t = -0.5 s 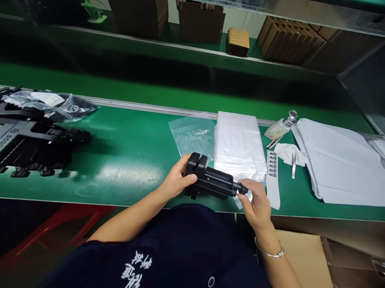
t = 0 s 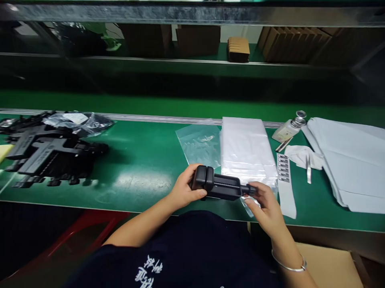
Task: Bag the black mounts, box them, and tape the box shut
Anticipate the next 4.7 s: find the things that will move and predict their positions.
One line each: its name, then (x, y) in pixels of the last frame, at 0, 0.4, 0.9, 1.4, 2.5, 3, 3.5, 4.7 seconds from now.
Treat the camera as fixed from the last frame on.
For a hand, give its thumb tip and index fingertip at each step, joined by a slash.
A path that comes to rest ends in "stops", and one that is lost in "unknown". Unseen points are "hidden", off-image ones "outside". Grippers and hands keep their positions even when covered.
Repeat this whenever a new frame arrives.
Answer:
black plastic mount: (220, 184) (215, 183) (212, 180) (214, 178) (219, 175) (214, 166) (236, 181) (228, 189)
left hand: (207, 192)/(205, 169) (205, 188)/(202, 167) (203, 168)/(204, 164) (199, 161)/(204, 164) (201, 162)/(206, 161) (195, 149)/(205, 160) (232, 190)/(234, 158) (209, 176)/(218, 183)
right hand: (247, 198)/(248, 184) (250, 192)/(243, 191) (245, 185)/(237, 184) (237, 184)/(234, 180) (241, 178)/(240, 175) (206, 195)/(208, 196) (251, 177)/(236, 173) (251, 195)/(248, 182)

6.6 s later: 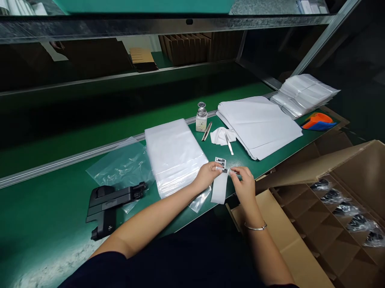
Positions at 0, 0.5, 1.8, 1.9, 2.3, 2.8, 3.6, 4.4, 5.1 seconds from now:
black plastic mount: (112, 203) (112, 203) (121, 211) (121, 211) (119, 212) (118, 213) (121, 211) (119, 214) (185, 200)
white label backing strip: (220, 179) (219, 179) (220, 165) stops
small printed label: (224, 170) (223, 170) (123, 211) (123, 211) (122, 212) (122, 212) (124, 210) (121, 212) (188, 207)
left hand: (224, 171)/(222, 169) (223, 171)/(221, 170) (108, 217)/(109, 202) (109, 216)/(109, 202) (109, 216)/(110, 201) (109, 216)/(109, 201) (116, 230)/(127, 215) (92, 238)/(98, 219) (148, 187)/(146, 185)
right hand: (232, 172)/(230, 172) (227, 172)/(225, 172) (126, 204)/(129, 208) (127, 203)/(130, 207) (125, 203)/(130, 207) (124, 204)/(129, 207) (130, 200)/(127, 193) (130, 209)/(125, 196) (193, 208)/(192, 193)

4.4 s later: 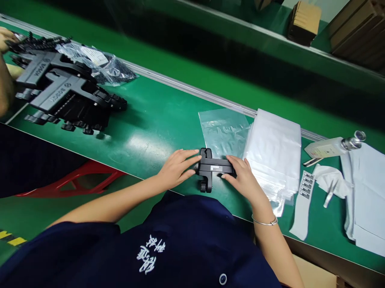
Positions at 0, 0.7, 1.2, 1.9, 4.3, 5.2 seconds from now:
black plastic mount: (214, 167) (261, 205) (277, 219) (248, 196) (225, 173) (262, 210)
clear plastic bag: (224, 133) (222, 135) (219, 138) (217, 133) (223, 167) (242, 191)
small printed label: (217, 168) (257, 211) (254, 207) (249, 201) hidden hidden
left hand: (195, 169)/(202, 158) (234, 163)/(231, 158) (226, 161)/(224, 164) (223, 164)/(232, 151) (220, 169)/(232, 161) (247, 208)/(255, 192)
right hand: (222, 172)/(222, 158) (270, 221)/(264, 202) (277, 235)/(270, 209) (267, 208)/(254, 193) unknown

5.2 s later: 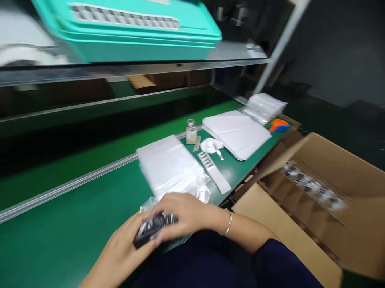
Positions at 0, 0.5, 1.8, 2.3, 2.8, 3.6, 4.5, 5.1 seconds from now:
black plastic mount: (153, 227) (315, 183) hidden hidden hidden hidden hidden hidden
black plastic mount: hidden hidden hidden hidden (86, 231) (151, 213) (149, 215) (135, 222)
clear plastic bag: (155, 222) (309, 185) hidden hidden hidden hidden hidden hidden
left hand: (162, 230)/(161, 211) (204, 214)/(210, 204) (127, 227)/(133, 213) unknown
right hand: (154, 224)/(153, 207) (337, 190)/(338, 192) unknown

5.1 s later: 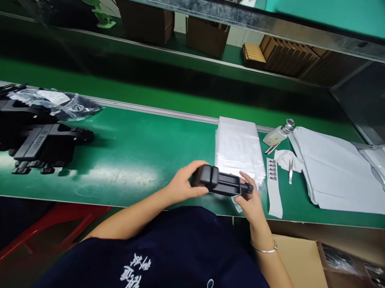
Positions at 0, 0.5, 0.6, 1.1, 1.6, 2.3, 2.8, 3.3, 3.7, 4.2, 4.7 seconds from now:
black plastic mount: (220, 182) (216, 183) (215, 181) (216, 181) (216, 178) (218, 173) (202, 160) (215, 169) (225, 181) (228, 181) (220, 184)
left hand: (209, 190)/(209, 168) (202, 192)/(200, 167) (200, 184)/(198, 164) (200, 171)/(199, 163) (201, 165)/(201, 160) (203, 163)/(205, 158) (187, 146)/(199, 155) (197, 152)/(204, 152) (218, 180)/(221, 153) (204, 192)/(209, 157) (202, 173)/(209, 176)
right hand: (236, 196)/(240, 174) (246, 187)/(236, 189) (241, 191)/(238, 182) (239, 188)/(235, 180) (234, 180)/(231, 187) (238, 175)/(236, 173) (205, 190)/(203, 188) (224, 178)/(228, 167) (222, 195)/(229, 175) (233, 194)/(237, 176) (240, 186)/(234, 182)

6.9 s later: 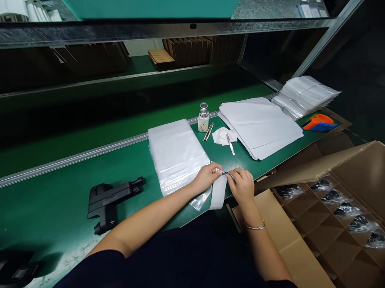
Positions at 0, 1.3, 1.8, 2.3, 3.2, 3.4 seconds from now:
black plastic mount: (111, 198) (115, 198) (116, 204) (115, 205) (116, 203) (118, 203)
white label backing strip: (219, 189) (244, 145) stops
small printed label: (224, 172) hidden (130, 199) stops
left hand: (222, 173)/(222, 171) (102, 195)/(109, 183) (118, 202)/(119, 188) (119, 202)/(120, 188) (122, 216)/(132, 206) (125, 217)/(133, 203)
right hand: (228, 173)/(226, 173) (200, 154)/(202, 155) (134, 191)/(136, 195) (134, 192)/(136, 197) (134, 193)/(135, 197) (137, 190)/(136, 190)

